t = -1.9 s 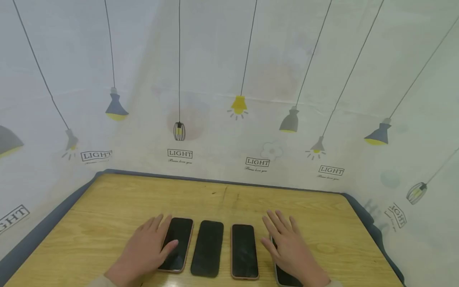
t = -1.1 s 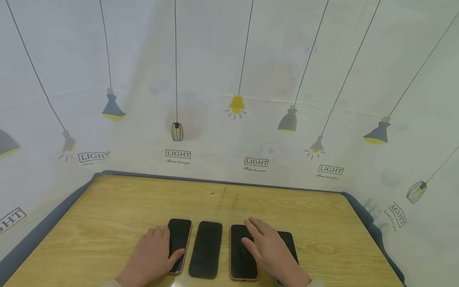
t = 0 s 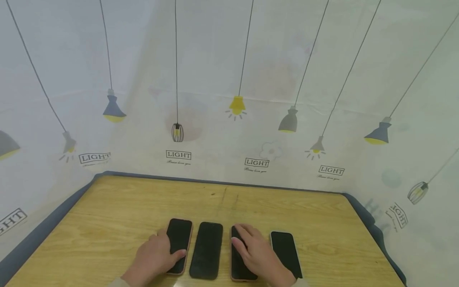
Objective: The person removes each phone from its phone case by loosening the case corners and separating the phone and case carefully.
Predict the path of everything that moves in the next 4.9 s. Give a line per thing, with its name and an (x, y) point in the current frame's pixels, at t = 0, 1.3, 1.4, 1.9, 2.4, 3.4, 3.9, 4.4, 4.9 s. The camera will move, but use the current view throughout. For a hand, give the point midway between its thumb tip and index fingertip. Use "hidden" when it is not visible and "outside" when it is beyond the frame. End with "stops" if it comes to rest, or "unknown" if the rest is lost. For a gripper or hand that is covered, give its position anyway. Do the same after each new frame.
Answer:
black-screen smartphone: (178, 245) (217, 237) (218, 237) (220, 239) (223, 241) (225, 241) (226, 242) (223, 240) (214, 230)
pink phone case: (178, 246) (217, 237) (218, 237) (220, 239) (223, 241) (225, 241) (225, 242) (223, 240) (214, 230)
left hand: (178, 239) (214, 231) (215, 232) (218, 234) (220, 238) (221, 239) (221, 238) (219, 236) (211, 226)
right hand: (234, 226) (231, 209) (232, 209) (235, 209) (237, 212) (239, 213) (236, 210) (235, 209) (226, 221)

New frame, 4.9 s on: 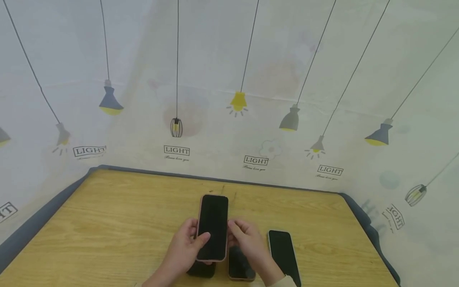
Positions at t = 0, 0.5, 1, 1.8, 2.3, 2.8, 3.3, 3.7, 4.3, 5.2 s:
black-screen smartphone: (212, 228) (206, 220) (207, 218) (207, 217) (206, 217) (206, 217) (205, 218) (209, 219) (212, 223) (210, 219)
pink phone case: (212, 228) (206, 220) (206, 218) (206, 218) (206, 218) (206, 218) (205, 219) (209, 220) (211, 224) (204, 220)
left hand: (210, 225) (204, 217) (204, 215) (204, 214) (203, 214) (203, 215) (203, 215) (206, 217) (208, 221) (201, 216)
right hand: (225, 220) (219, 234) (219, 237) (221, 237) (219, 237) (221, 236) (220, 240) (219, 244) (216, 249) (220, 241)

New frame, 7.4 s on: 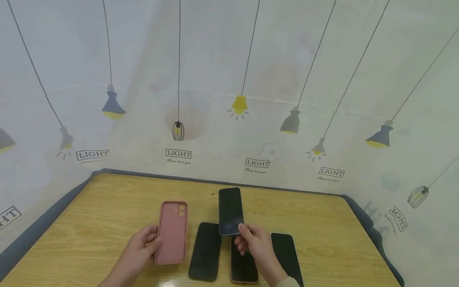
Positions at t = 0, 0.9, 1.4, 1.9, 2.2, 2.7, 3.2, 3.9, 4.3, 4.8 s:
black-screen smartphone: (231, 211) (229, 207) (225, 202) stops
pink phone case: (171, 233) (173, 235) (172, 234) (173, 236) (173, 235) (173, 238) (174, 243) (174, 247) (175, 243) (175, 243)
left hand: (167, 229) (166, 231) (167, 232) (167, 233) (168, 232) (168, 234) (169, 237) (168, 245) (172, 239) (192, 239)
right hand: (237, 225) (233, 215) (231, 215) (232, 215) (233, 211) (237, 215) (235, 222) (234, 225) (236, 226) (236, 230)

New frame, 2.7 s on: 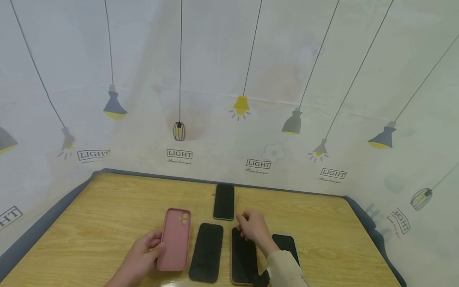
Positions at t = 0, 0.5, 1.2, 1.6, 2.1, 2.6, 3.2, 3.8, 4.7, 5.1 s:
black-screen smartphone: (207, 252) (207, 252) (207, 252) (207, 252) (207, 252) (207, 252) (207, 252) (221, 243) (216, 250) (217, 245)
black phone case: (207, 252) (207, 252) (207, 252) (207, 252) (207, 252) (207, 252) (207, 252) (221, 243) (216, 250) (217, 245)
left hand: (169, 234) (170, 237) (169, 245) (173, 239) (193, 239) (211, 245) (215, 247) (214, 242) (208, 236) (209, 232)
right hand: (238, 216) (236, 223) (235, 226) (236, 227) (237, 231) (236, 232) (236, 232) (236, 232) (238, 227) (237, 223)

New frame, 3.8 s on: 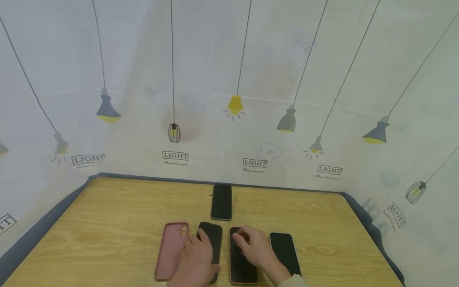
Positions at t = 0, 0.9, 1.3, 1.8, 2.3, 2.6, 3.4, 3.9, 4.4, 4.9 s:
black-screen smartphone: (214, 243) (209, 250) (210, 245) (215, 242) (216, 241) (217, 241) (220, 239) stops
black phone case: (214, 243) (209, 250) (210, 245) (215, 242) (216, 241) (217, 241) (220, 239) stops
left hand: (212, 243) (206, 237) (207, 233) (211, 233) (214, 233) (214, 234) (217, 240) stops
right hand: (233, 232) (235, 227) (235, 223) (234, 215) (232, 214) (231, 213) (237, 213) (241, 215) (238, 214) (237, 212)

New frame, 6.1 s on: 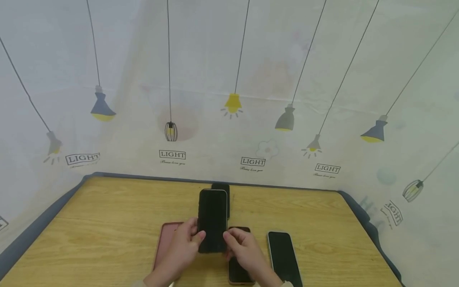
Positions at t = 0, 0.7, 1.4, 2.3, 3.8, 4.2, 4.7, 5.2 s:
black-screen smartphone: (212, 221) (212, 216) (211, 216) (211, 217) (217, 221) (216, 220) (218, 219) (226, 216)
black phone case: (212, 221) (212, 217) (210, 217) (210, 218) (215, 222) (211, 220) (202, 221) (205, 221)
right hand: (223, 231) (224, 230) (225, 227) (224, 232) (221, 243) (223, 241) (226, 240) (233, 236)

